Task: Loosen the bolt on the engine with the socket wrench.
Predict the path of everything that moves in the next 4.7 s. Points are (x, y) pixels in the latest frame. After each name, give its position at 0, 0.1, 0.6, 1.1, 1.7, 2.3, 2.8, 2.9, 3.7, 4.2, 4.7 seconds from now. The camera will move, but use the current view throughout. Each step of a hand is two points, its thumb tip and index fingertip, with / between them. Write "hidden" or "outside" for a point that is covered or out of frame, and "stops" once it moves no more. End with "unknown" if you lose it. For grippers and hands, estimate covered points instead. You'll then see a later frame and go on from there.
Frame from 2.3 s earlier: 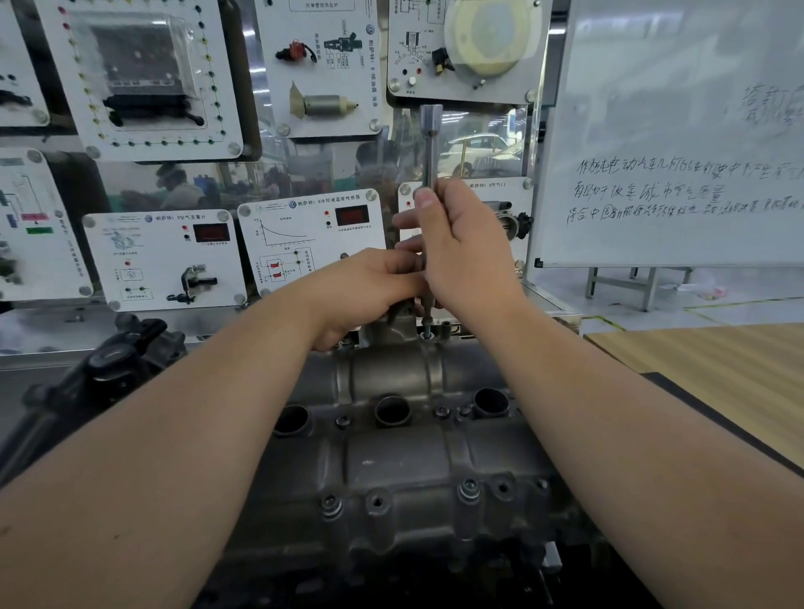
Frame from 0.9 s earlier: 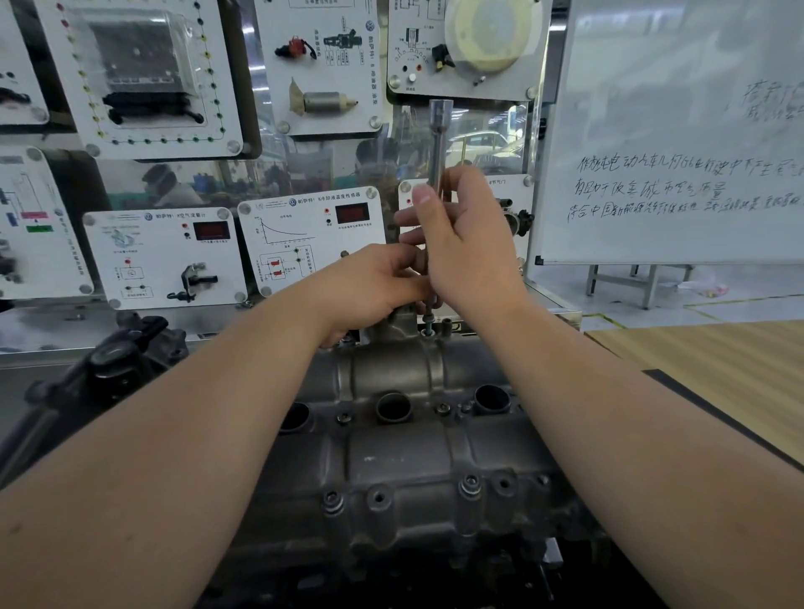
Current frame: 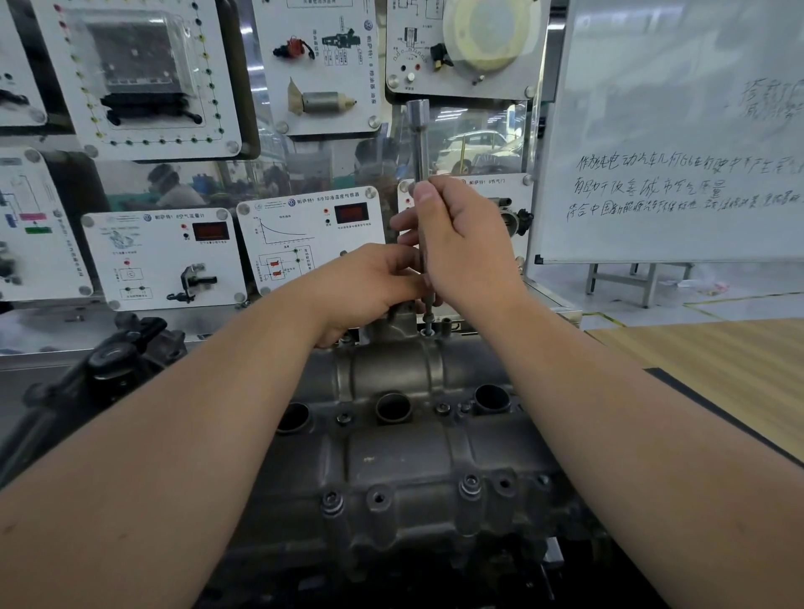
right hand: (416, 182)/(402, 198) (404, 185)/(409, 185) (415, 182)/(408, 195) (419, 185)/(404, 210) (416, 183)/(405, 202) (409, 184)/(407, 193) (414, 185)/(403, 211) (409, 190)/(406, 190) (417, 188)/(405, 214) (419, 183)/(406, 201) (422, 181)/(411, 192)

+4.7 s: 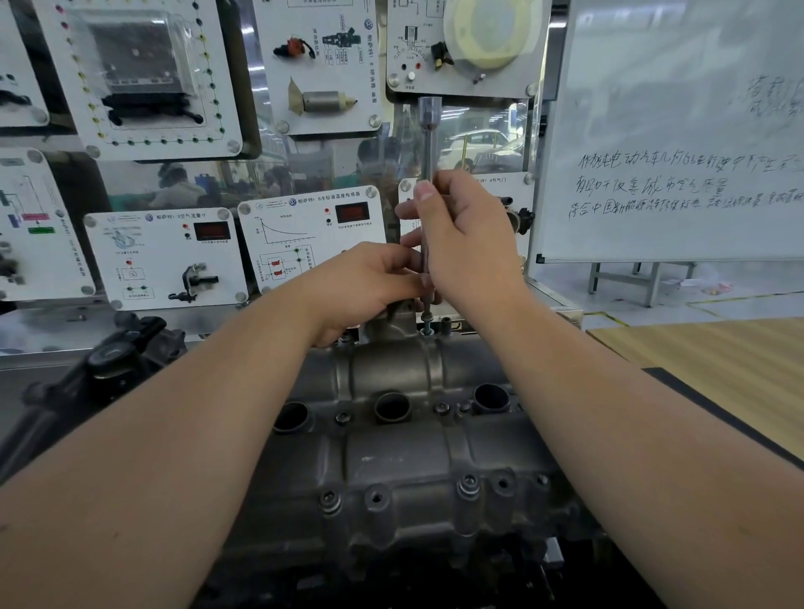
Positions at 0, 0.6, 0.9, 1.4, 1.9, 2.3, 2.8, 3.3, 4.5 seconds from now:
right hand: (421, 179)/(410, 191) (408, 184)/(418, 176) (424, 186)/(407, 201) (421, 181)/(406, 201) (421, 186)/(404, 201) (418, 183)/(404, 199) (415, 185)/(408, 193) stops

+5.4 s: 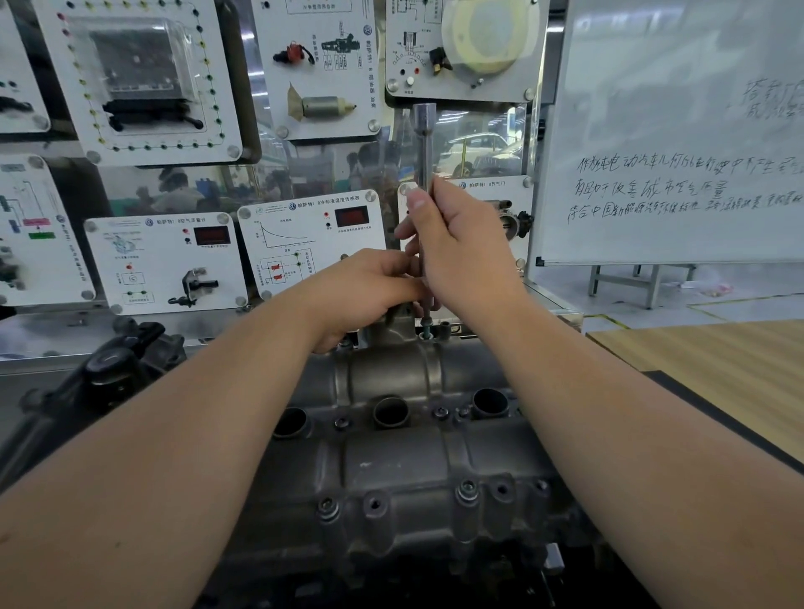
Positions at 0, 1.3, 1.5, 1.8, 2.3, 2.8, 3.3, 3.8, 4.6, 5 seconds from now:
right hand: (413, 191)/(405, 217) (413, 191)/(412, 193) (418, 189)/(404, 217) (411, 187)/(410, 192) (410, 189)/(409, 188) (415, 187)/(406, 202) (414, 187)/(403, 200) (413, 198)/(404, 227) (404, 196)/(406, 196) (416, 192)/(407, 196)

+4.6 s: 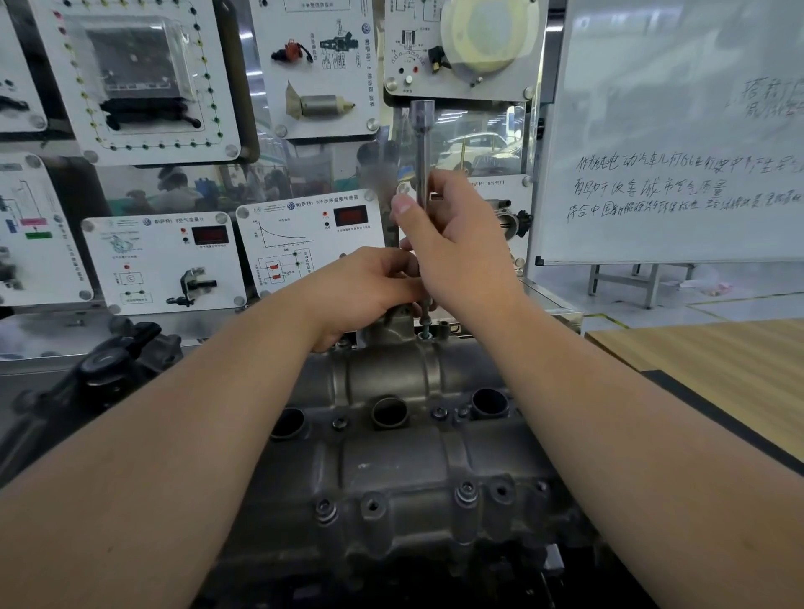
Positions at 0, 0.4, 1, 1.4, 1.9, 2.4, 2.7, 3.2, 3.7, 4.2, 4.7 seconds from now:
right hand: (403, 195)/(404, 194) (414, 190)/(406, 195) (408, 192)/(413, 184) (418, 191)/(407, 189) (420, 191)/(414, 179) (418, 191)/(417, 167) (413, 193)/(407, 223) (417, 194)/(411, 220) (412, 194)/(404, 225) (416, 193)/(407, 218) (420, 193)/(409, 218)

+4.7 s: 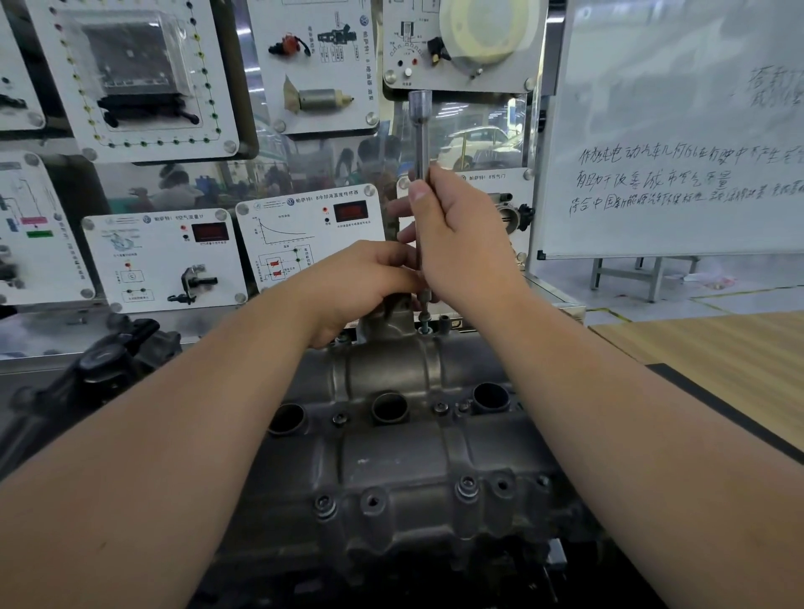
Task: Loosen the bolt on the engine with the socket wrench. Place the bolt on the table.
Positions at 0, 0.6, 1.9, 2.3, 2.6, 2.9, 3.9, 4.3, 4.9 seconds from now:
chrome socket wrench: (423, 203) (421, 205) (624, 179) hidden hidden hidden hidden outside (367, 225)
long steel engine bolt: (425, 328) (425, 329) (539, 276) hidden hidden hidden hidden hidden hidden
left hand: (419, 283)/(428, 282) (418, 322)/(423, 313) (601, 224)/(562, 234) unknown
right hand: (418, 185)/(407, 212) (412, 191)/(406, 218) (616, 166)/(593, 217) unknown

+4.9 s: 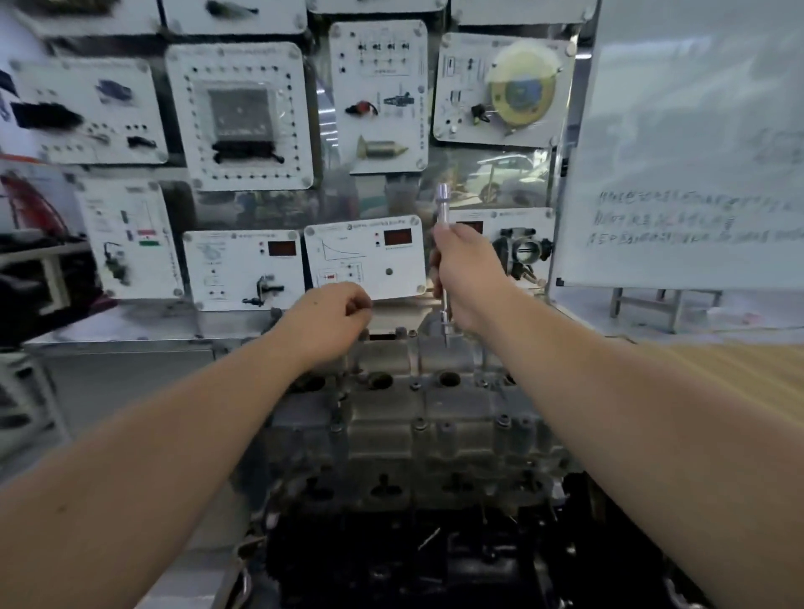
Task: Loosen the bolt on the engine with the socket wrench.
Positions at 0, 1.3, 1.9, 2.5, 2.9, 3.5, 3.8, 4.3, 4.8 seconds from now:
chrome socket wrench: (445, 261) (415, 261) stops
left hand: (369, 308)/(373, 307) (419, 306)/(418, 319) (415, 305)/(417, 311) stops
right hand: (440, 227)/(425, 247) (410, 225)/(397, 239) (401, 241)/(405, 241) (402, 248)/(405, 262) (400, 248)/(401, 230) (406, 248)/(402, 256) stops

